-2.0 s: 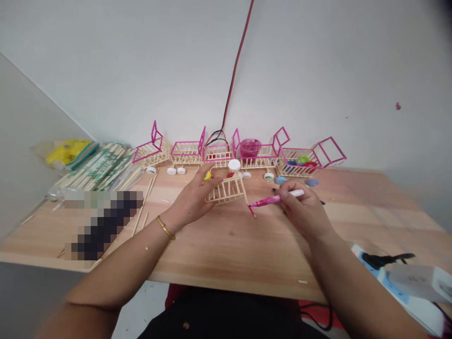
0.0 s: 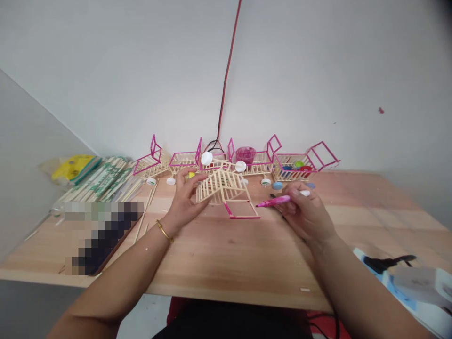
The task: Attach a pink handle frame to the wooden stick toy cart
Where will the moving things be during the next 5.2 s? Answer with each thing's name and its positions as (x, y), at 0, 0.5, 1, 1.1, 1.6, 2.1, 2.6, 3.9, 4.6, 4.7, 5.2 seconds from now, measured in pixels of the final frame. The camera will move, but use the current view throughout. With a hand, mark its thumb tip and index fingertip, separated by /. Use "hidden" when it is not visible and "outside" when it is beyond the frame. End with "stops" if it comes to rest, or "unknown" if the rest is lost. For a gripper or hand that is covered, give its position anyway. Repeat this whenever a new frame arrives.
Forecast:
pink and white marker pen: (282, 200) (282, 203) (282, 205) (281, 205) (281, 201) (283, 204) (284, 206) stops
right hand: (290, 188)/(292, 198) (287, 190)/(289, 200) (286, 192)/(289, 202) (285, 191)/(288, 202) (286, 188)/(290, 199) (288, 190)/(293, 203) (290, 192)/(292, 203) (287, 198)/(290, 204) (286, 199)/(289, 206) (287, 199)/(290, 206) (289, 197)/(290, 205)

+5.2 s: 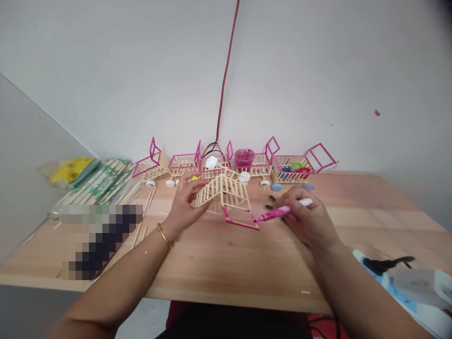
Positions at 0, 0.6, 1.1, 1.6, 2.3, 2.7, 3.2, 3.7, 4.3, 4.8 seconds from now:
pink and white marker pen: (282, 211) (284, 214) (279, 217) (283, 215) (280, 214) (278, 214) (275, 215) (271, 215) (275, 214) (281, 209)
right hand: (287, 199)/(289, 207) (288, 202)/(290, 209) (281, 206)/(284, 212) (286, 204)/(287, 211) (283, 204)/(285, 210) (283, 204)/(282, 211) (277, 206)/(279, 211) (271, 206)/(274, 213) (275, 204)/(278, 211) (283, 199)/(288, 207)

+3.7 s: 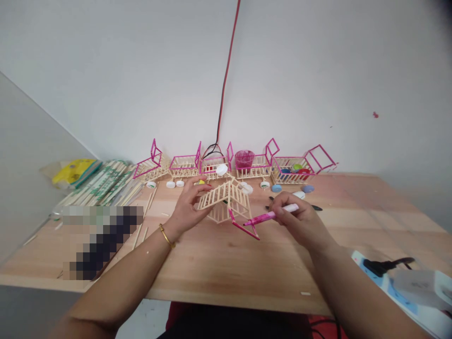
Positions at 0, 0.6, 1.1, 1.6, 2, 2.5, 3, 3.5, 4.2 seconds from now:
pink and white marker pen: (271, 216) (275, 215) (281, 210) (284, 215) (285, 214) (288, 214) (287, 215) (281, 211) (282, 218)
right hand: (271, 207)/(274, 214) (275, 205)/(278, 212) (283, 200)/(288, 208) (288, 204)/(291, 212) (287, 204)/(289, 210) (291, 205)/(292, 211) (287, 206)/(289, 213) (279, 202)/(285, 211) (280, 209)/(283, 216)

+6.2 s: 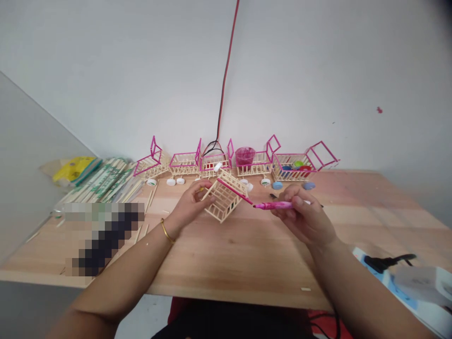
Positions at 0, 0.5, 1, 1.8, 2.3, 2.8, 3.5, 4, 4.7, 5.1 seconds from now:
wooden stick toy cart with pink handle: (224, 195) (219, 190) (226, 209) (232, 204) (239, 206) stops
pink and white marker pen: (281, 205) (279, 207) (285, 206) (279, 215) (276, 216) (280, 213) (281, 211) (284, 209) (288, 196) (287, 194)
left hand: (216, 198)/(214, 187) (212, 193)/(212, 185) (218, 205)/(222, 197) (216, 202)/(221, 195) (218, 207)/(220, 198) (218, 215)/(221, 203) (220, 215)/(221, 199) (218, 210)/(217, 190) (231, 239)/(222, 179) (234, 240)/(226, 182)
right hand: (292, 197)/(288, 203) (290, 198)/(285, 203) (301, 196)/(293, 203) (291, 206)/(284, 210) (287, 207)/(280, 211) (292, 203)/(285, 209) (294, 201)/(287, 208) (299, 199)/(290, 205) (308, 185)/(299, 193) (307, 184)/(298, 192)

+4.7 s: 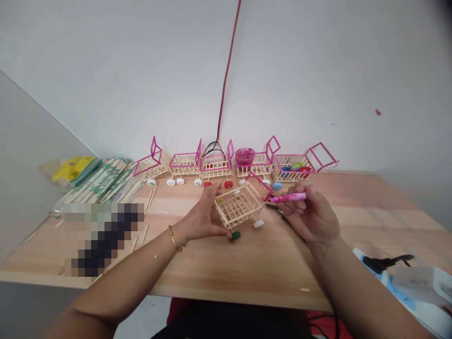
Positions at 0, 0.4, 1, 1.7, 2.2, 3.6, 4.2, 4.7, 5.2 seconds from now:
wooden stick toy cart with pink handle: (239, 206) (239, 206) (232, 200) (227, 200) (221, 195) (222, 195) (222, 195) (220, 193) (213, 183)
pink and white marker pen: (288, 197) (287, 194) (290, 194) (287, 200) (286, 205) (264, 218) (274, 210) (311, 191) (314, 186)
left hand: (232, 239)/(223, 180) (234, 240)/(226, 182) (224, 215)/(222, 181) (226, 216)/(216, 177) (222, 204)/(209, 173) (222, 206)/(210, 177) (220, 205)/(210, 176) (219, 203)/(207, 173) (201, 189)/(202, 169)
right hand: (308, 186)/(299, 194) (307, 185)/(298, 193) (300, 181)/(300, 196) (297, 187)/(295, 199) (293, 192)/(292, 202) (258, 215)/(264, 220) (275, 203)/(278, 212) (325, 180)/(315, 192) (332, 173)/(322, 190)

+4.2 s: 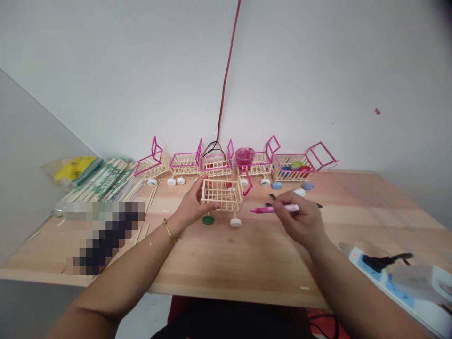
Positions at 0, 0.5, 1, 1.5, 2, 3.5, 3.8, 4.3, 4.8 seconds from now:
wooden stick toy cart with pink handle: (222, 194) (220, 192) (213, 182) (223, 195) (222, 193) (218, 189) (219, 190) (221, 193) (225, 197)
pink and white marker pen: (274, 209) (310, 190) (313, 184) (286, 186) (267, 147) (249, 150) (277, 152) (277, 180) (272, 183)
left hand: (220, 204)/(210, 175) (219, 203)/(207, 172) (201, 188)/(202, 168) (220, 211)/(208, 171) (220, 209)/(208, 172) (215, 201)/(204, 172) (214, 201)/(204, 172) (215, 204)/(205, 173) (218, 209)/(210, 176)
right hand: (275, 202)/(278, 211) (324, 179)/(314, 191) (331, 171)/(321, 189) (293, 181)/(292, 186) (267, 144)/(271, 144) (247, 149)/(248, 150) (282, 147)/(284, 152) (285, 174)/(284, 180) (281, 177)/(279, 182)

